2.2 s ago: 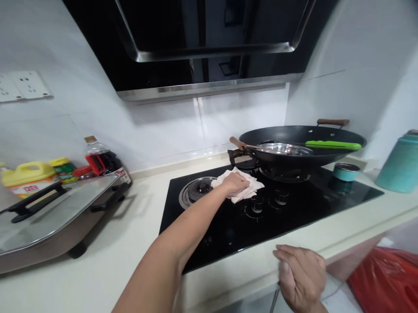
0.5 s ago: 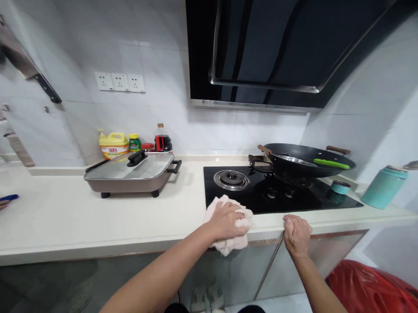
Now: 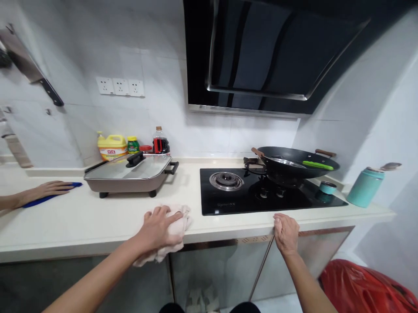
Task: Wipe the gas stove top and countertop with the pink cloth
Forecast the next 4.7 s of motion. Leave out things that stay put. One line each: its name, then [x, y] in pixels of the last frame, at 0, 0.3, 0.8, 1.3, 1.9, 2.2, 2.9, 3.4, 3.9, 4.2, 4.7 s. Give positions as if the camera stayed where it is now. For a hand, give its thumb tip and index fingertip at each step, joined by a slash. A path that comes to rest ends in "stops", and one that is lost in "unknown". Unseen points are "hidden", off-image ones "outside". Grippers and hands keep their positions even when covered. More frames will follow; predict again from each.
pink cloth: [167, 233] [163, 230] [178, 202] [189, 210] [181, 223] [226, 214] [244, 208] [248, 185] [240, 197] [210, 215] [246, 199]
left hand: [178, 240]/[181, 216] [161, 238]/[173, 220] [179, 192]/[179, 188] [182, 199]/[181, 195] [142, 213]/[146, 211] [146, 213]/[149, 212] [149, 214]/[149, 214] [146, 214]/[146, 215] [149, 213]/[149, 215] stops
right hand: [277, 220]/[273, 217] [277, 219]/[272, 217] [276, 220]/[273, 223] [265, 210]/[263, 213] [172, 227]/[174, 216] [224, 211]/[222, 193] [235, 205]/[236, 198] [241, 179]/[243, 175] [231, 196]/[235, 191] [212, 216]/[208, 209] [236, 197]/[241, 189]

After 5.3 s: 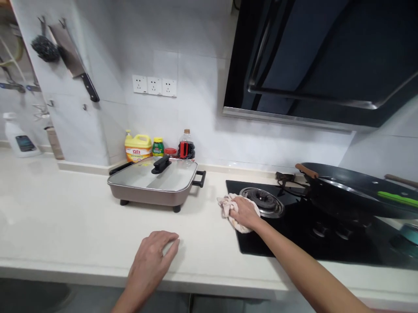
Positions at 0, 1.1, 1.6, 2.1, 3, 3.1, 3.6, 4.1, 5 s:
pink cloth: [237, 211] [221, 205] [217, 255] [260, 269] outside [404, 279] [292, 264] [195, 257] [202, 268]
left hand: [176, 241]/[177, 241] [171, 238]/[174, 236] [173, 238]/[175, 236] [172, 235]/[173, 234] [172, 231]/[171, 231] [173, 232]/[171, 232] [174, 233]/[173, 232] [174, 231]/[174, 231] [200, 303]/[208, 252]
right hand: [230, 210]/[231, 203] [212, 206]/[213, 196] [214, 264]/[208, 246] [267, 290]/[261, 270] [412, 282]/[415, 280] [394, 275]/[394, 272] [283, 268]/[285, 258] [183, 270]/[190, 246] [298, 246]/[292, 240]

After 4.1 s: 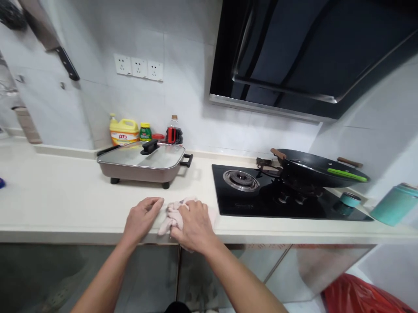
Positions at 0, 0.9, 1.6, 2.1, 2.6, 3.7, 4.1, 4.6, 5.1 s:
pink cloth: [182, 219] [187, 228] [185, 205] [188, 211] [199, 216] [214, 220] [204, 193] [203, 172] [194, 178]
left hand: [162, 200]/[163, 202] [185, 251]/[192, 216] [190, 182]/[189, 198] [185, 194]/[183, 187] [201, 215]/[200, 207] [221, 225]/[222, 217] [217, 193]/[212, 185] [214, 169]/[206, 166] [205, 177]/[198, 172]
right hand: [171, 228]/[177, 212] [264, 211]/[262, 208] [264, 210]/[261, 208] [265, 210]/[261, 209] [266, 210]/[262, 209] [269, 209]/[265, 212] [266, 214]/[263, 217] unknown

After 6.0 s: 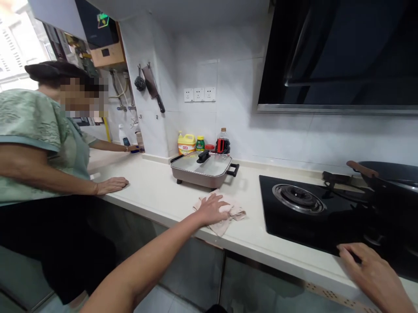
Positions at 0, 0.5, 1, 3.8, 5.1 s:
pink cloth: [220, 213] [155, 198] [156, 209] hidden hidden
left hand: [229, 216]/[230, 205] [165, 195]/[161, 190] [166, 205]/[157, 201] unknown

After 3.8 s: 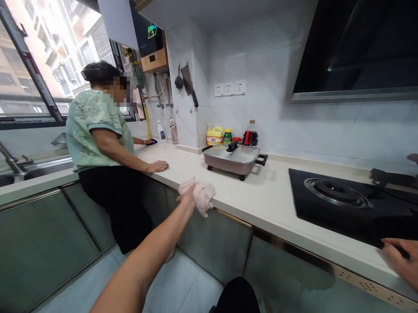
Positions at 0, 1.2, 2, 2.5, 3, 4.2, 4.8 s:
pink cloth: hidden hidden [283, 225] [332, 240] outside outside outside
right hand: [384, 243]/[380, 245] [383, 237]/[374, 235] [266, 225]/[262, 204] [312, 242]/[309, 223] outside outside outside

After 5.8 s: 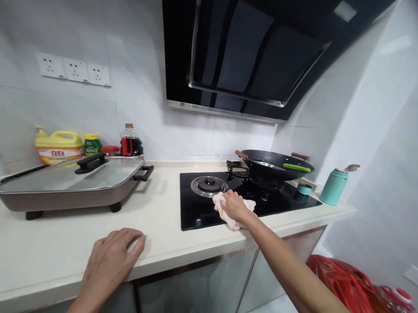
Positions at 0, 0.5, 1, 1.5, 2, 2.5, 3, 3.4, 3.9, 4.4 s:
pink cloth: [233, 210] [227, 206] [222, 202] [208, 212] [264, 222] [270, 213] [197, 227] [189, 250] [266, 220] [267, 227]

